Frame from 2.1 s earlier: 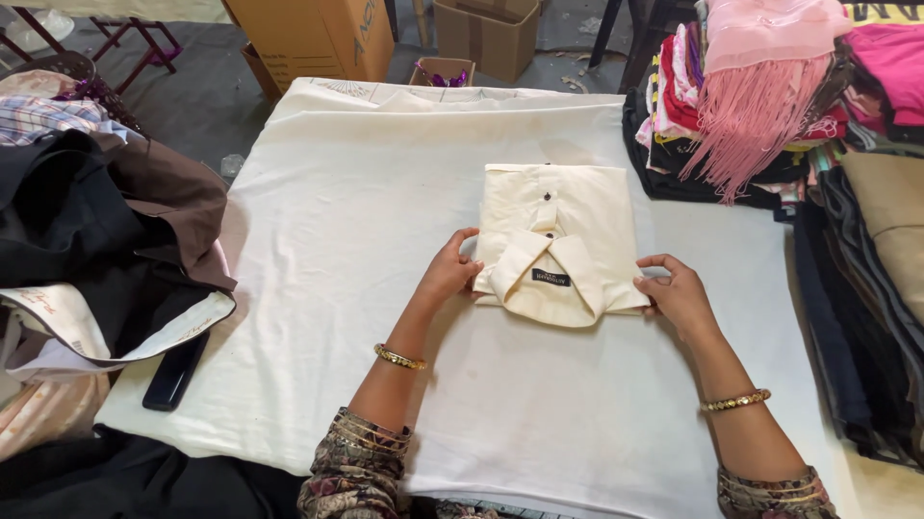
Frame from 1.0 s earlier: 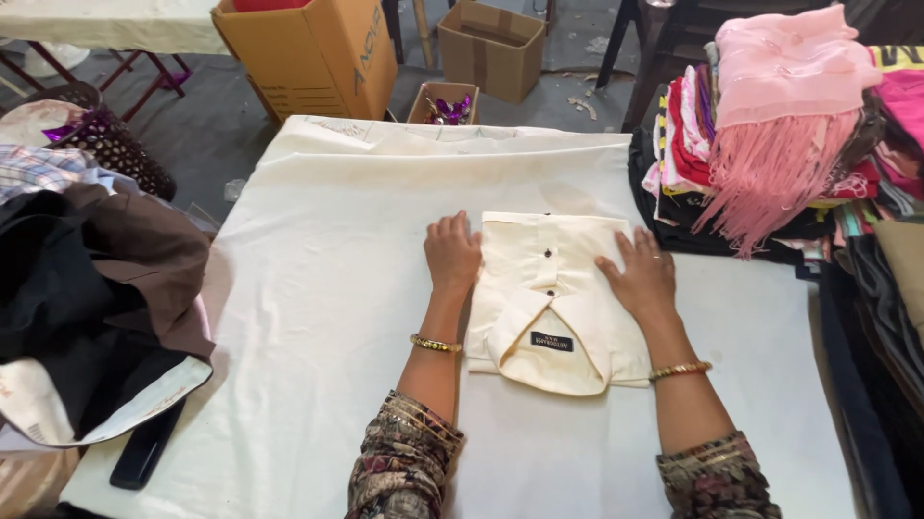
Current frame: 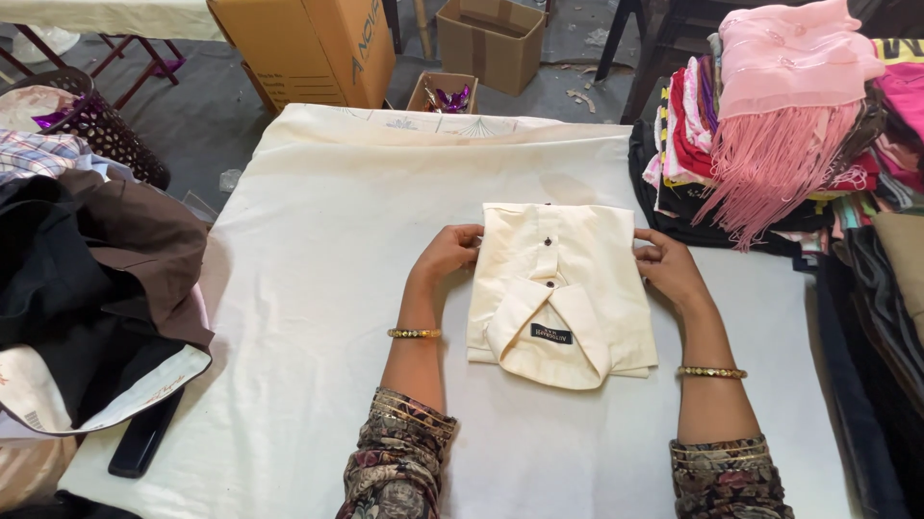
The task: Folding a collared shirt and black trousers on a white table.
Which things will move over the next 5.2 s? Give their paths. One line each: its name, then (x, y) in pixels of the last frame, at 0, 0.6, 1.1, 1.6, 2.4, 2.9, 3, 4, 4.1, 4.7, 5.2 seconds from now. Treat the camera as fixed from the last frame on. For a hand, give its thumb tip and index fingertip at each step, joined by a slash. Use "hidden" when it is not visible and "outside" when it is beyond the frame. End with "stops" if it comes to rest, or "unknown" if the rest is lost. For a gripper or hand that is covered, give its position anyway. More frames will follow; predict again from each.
cream collared shirt: (559, 290) (563, 280) (563, 281) (557, 274) (561, 275) (560, 271) (561, 273) (558, 280) (558, 282) (561, 271) (561, 264)
left hand: (481, 251)/(496, 239) (484, 225)/(487, 222) (484, 264)/(479, 234) (535, 244)/(529, 211) (489, 272)/(486, 244) (481, 289)/(489, 267) (482, 291)/(487, 270) (549, 245)/(542, 209) (537, 243)/(528, 210) (501, 290)/(478, 248) (504, 266)/(476, 238)
right hand: (629, 263)/(626, 237) (645, 245)/(644, 235) (641, 298)/(648, 274) (570, 239)/(586, 204) (625, 282)/(627, 256) (643, 312)/(650, 288) (643, 316)/(648, 295) (583, 250)/(599, 219) (585, 251)/(602, 220) (619, 300)/(627, 271) (621, 267)/(635, 243)

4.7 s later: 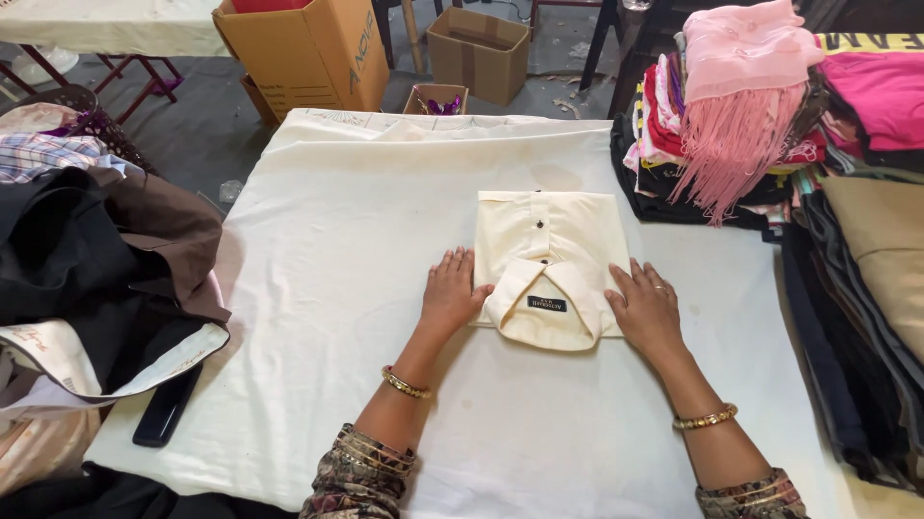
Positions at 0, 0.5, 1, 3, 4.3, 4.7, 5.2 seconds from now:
cream collared shirt: (550, 265) (549, 262) (547, 264) (815, 182) (425, 156) (448, 139) (531, 159)
left hand: (493, 286)/(470, 247) (495, 263)/(468, 237) (490, 265)/(490, 228) (657, 220)/(664, 125) (381, 183)/(356, 160) (405, 146)/(402, 117) (481, 175)/(482, 150)
right hand: (607, 291)/(614, 264) (607, 259)/(620, 237) (595, 274)/(599, 224) (884, 176)/(881, 116) (473, 178)/(487, 151) (509, 146)/(502, 116) (588, 179)/(587, 151)

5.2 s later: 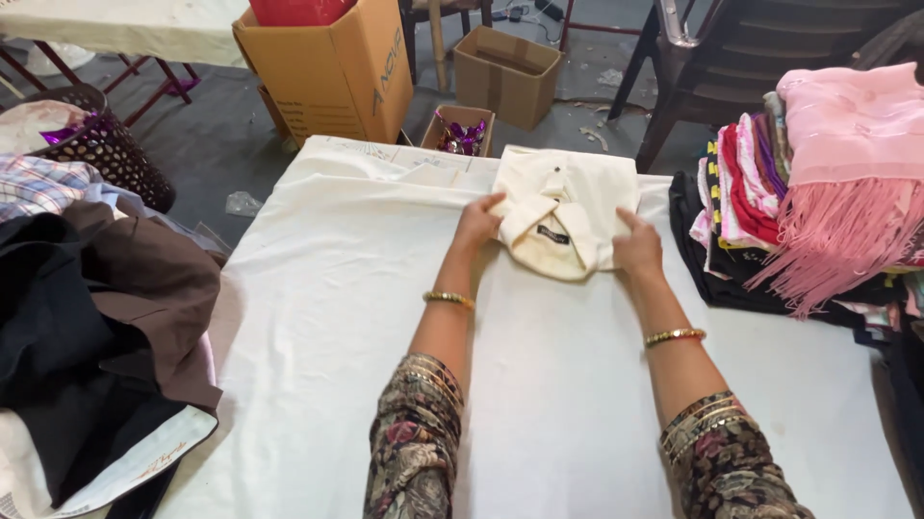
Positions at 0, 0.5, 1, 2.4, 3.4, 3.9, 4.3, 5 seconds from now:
cream collared shirt: (563, 209) (463, 179) (357, 183) (355, 191) stops
black trousers: (51, 303) (51, 303) (51, 303) (51, 303) (51, 303) (51, 303) (51, 303) (213, 241)
left hand: (501, 215)/(504, 187) (420, 186)/(428, 151) (312, 206)/(296, 181) (437, 303)/(439, 268) outside (336, 412)/(348, 339) outside (468, 218)/(483, 198)
right hand: (621, 233)/(622, 202) (533, 202)/(531, 166) (434, 220)/(438, 189) (537, 412)/(534, 362) unknown

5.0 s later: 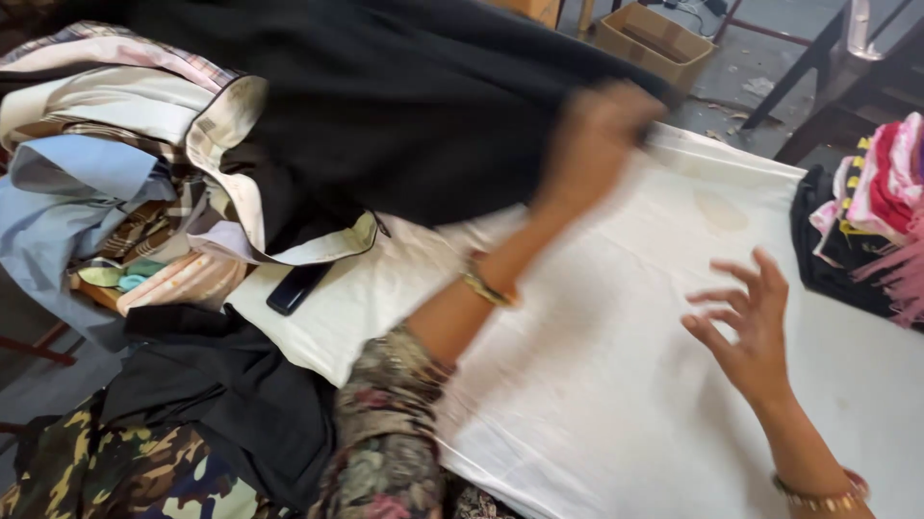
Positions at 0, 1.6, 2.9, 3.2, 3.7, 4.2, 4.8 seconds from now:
black trousers: (419, 115) (646, 262) (600, 318) (593, 320) (602, 318) (592, 311) (607, 327)
left hand: (632, 139)/(653, 123) (322, 64)/(301, 57) outside (713, 507)/(763, 498) (695, 283)/(684, 255) (658, 263)/(655, 245) (700, 319)/(699, 295)

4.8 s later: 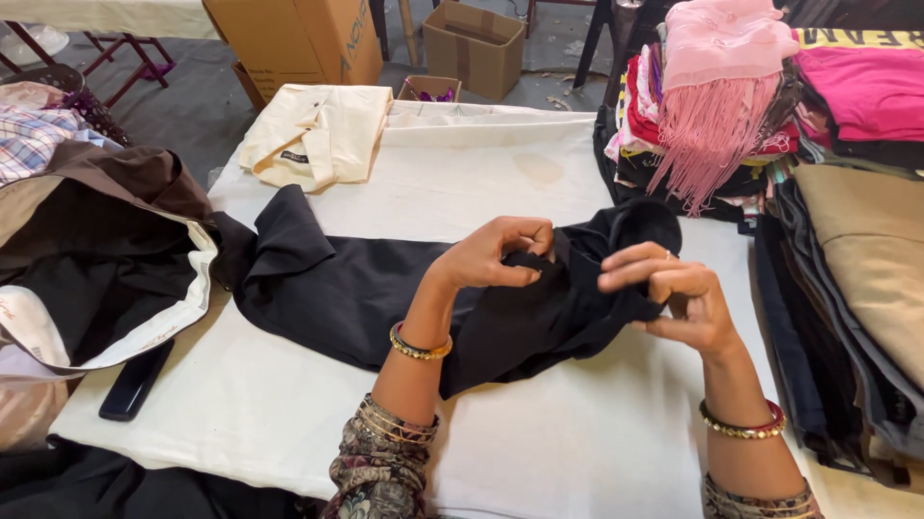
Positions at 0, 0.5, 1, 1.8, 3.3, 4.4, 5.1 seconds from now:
black trousers: (462, 310) (462, 311) (459, 305) (498, 267) (534, 288) (476, 274) (456, 273)
left hand: (533, 275)/(525, 255) (519, 251)/(506, 233) (597, 261)/(604, 192) (521, 339)/(527, 314) (415, 277)/(419, 245) (388, 252)/(400, 243) (631, 215)/(632, 199)
right hand: (640, 327)/(679, 305) (652, 323)/(664, 312) (603, 276)/(615, 267) (739, 213)/(778, 230) (843, 232)/(825, 207) (692, 362)/(710, 293) (724, 352)/(695, 309)

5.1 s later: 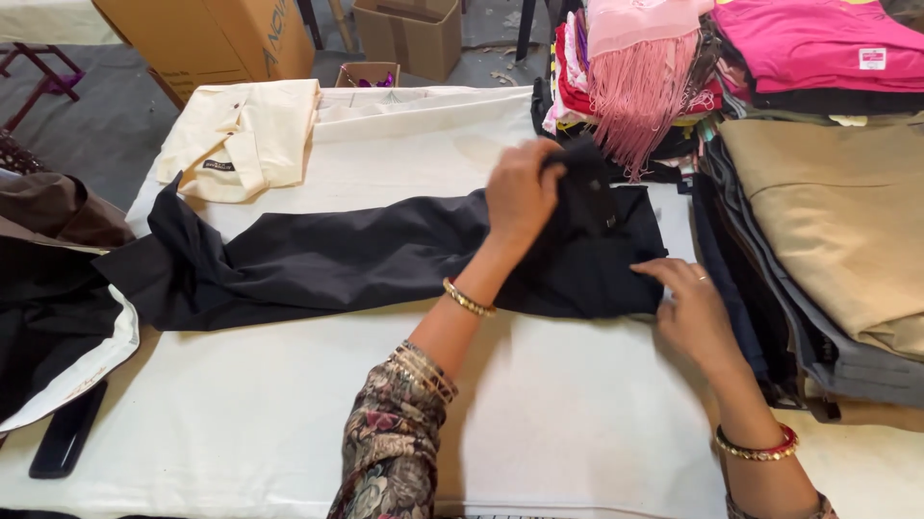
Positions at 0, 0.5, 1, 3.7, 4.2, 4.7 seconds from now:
black trousers: (404, 259) (407, 255) (403, 263) (504, 237) (482, 233) (447, 231)
left hand: (569, 179)/(568, 163) (612, 196)/(594, 180) (629, 276)/(633, 254) (309, 228)/(302, 221) (207, 184)/(212, 177) (221, 238)/(236, 237)
right hand: (671, 301)/(640, 264) (655, 301)/(638, 286) (650, 275)/(665, 274) unknown

